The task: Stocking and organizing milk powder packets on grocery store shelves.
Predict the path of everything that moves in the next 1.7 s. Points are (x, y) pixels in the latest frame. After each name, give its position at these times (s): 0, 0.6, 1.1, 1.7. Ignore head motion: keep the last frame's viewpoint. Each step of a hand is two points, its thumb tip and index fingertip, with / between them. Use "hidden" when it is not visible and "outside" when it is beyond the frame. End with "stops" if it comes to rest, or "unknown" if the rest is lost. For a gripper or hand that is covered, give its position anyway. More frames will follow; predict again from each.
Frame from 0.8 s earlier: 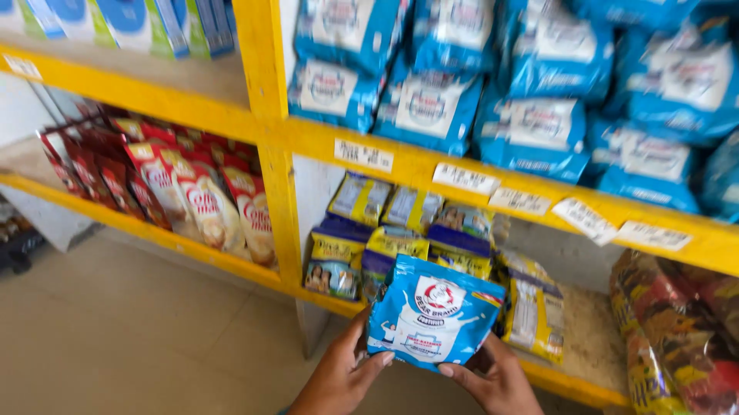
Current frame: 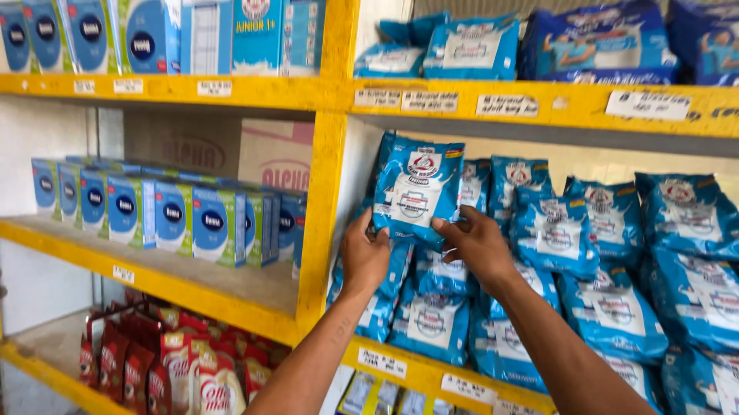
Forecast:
blue Bear Brand milk powder packet: (417, 190) (395, 169) (395, 171) (392, 185)
left hand: (389, 230)/(386, 209) (390, 205)/(359, 179) (390, 211)/(375, 209) (389, 246)/(376, 231)
right hand: (435, 224)/(454, 210) (408, 187)/(416, 194) (406, 196)/(414, 182) (411, 219)/(415, 195)

